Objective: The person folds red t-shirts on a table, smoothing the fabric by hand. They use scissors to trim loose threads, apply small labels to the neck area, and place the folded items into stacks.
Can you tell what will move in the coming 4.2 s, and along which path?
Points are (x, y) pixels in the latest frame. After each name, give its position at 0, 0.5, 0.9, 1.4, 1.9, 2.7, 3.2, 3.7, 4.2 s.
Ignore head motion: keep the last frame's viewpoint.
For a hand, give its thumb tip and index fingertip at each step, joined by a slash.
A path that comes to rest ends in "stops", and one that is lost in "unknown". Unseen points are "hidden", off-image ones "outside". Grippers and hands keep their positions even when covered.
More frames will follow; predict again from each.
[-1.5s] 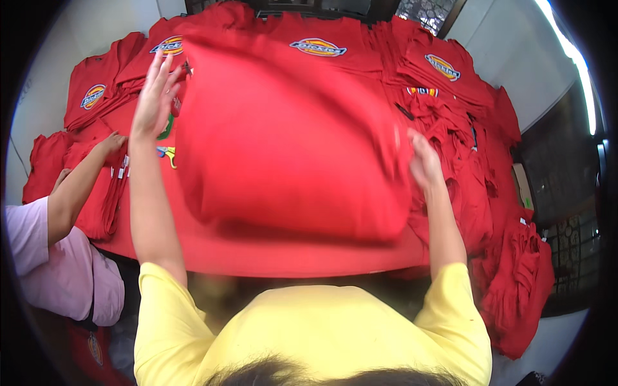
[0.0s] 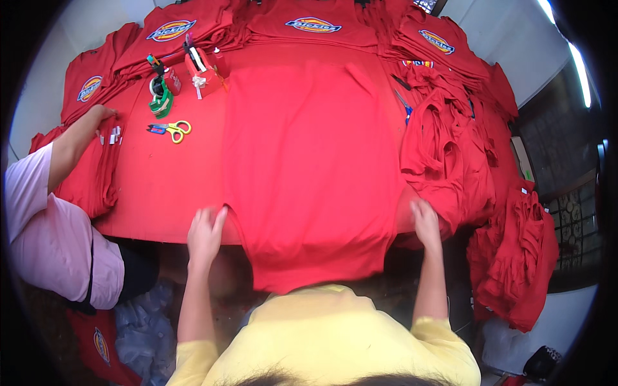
red sleeveless Dickies t-shirt: (311, 179) (302, 186) (303, 173) (301, 170) (300, 166) (300, 166) (302, 166) (300, 172) (298, 166)
left hand: (223, 214)/(210, 212) (226, 213)/(219, 200) (219, 137)/(212, 123) (205, 125)/(200, 125) (279, 130)/(271, 109) (213, 133)/(205, 120) (210, 133)/(208, 129) (206, 150)/(209, 146) (204, 122)/(201, 124)
right hand: (411, 207)/(411, 208) (383, 189)/(387, 176) (374, 110)/(367, 104) (382, 106)/(384, 105) (293, 120)/(291, 102) (364, 100)/(365, 90) (368, 110)/(368, 106) (375, 123)/(371, 118) (366, 104)/(371, 101)

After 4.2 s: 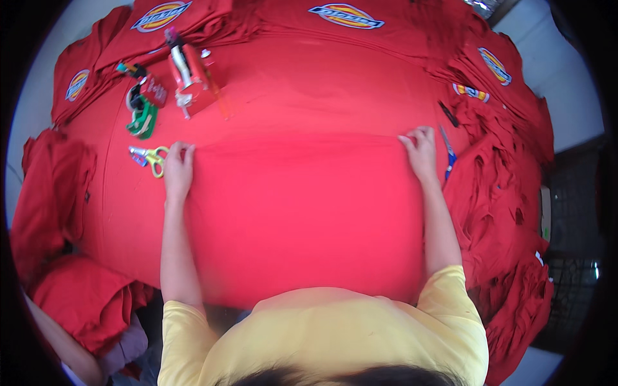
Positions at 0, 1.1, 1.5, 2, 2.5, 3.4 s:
red sleeveless Dickies t-shirt: (307, 224) (306, 227) (310, 224) (320, 246) hidden (315, 218)
left hand: (192, 149)/(189, 151) (191, 159)/(181, 152) (192, 155)/(184, 149) (146, 187)/(146, 179) unknown
right hand: (402, 138)/(408, 135) (406, 131)/(410, 128) (413, 130)/(411, 133) (455, 164)/(462, 160) unknown

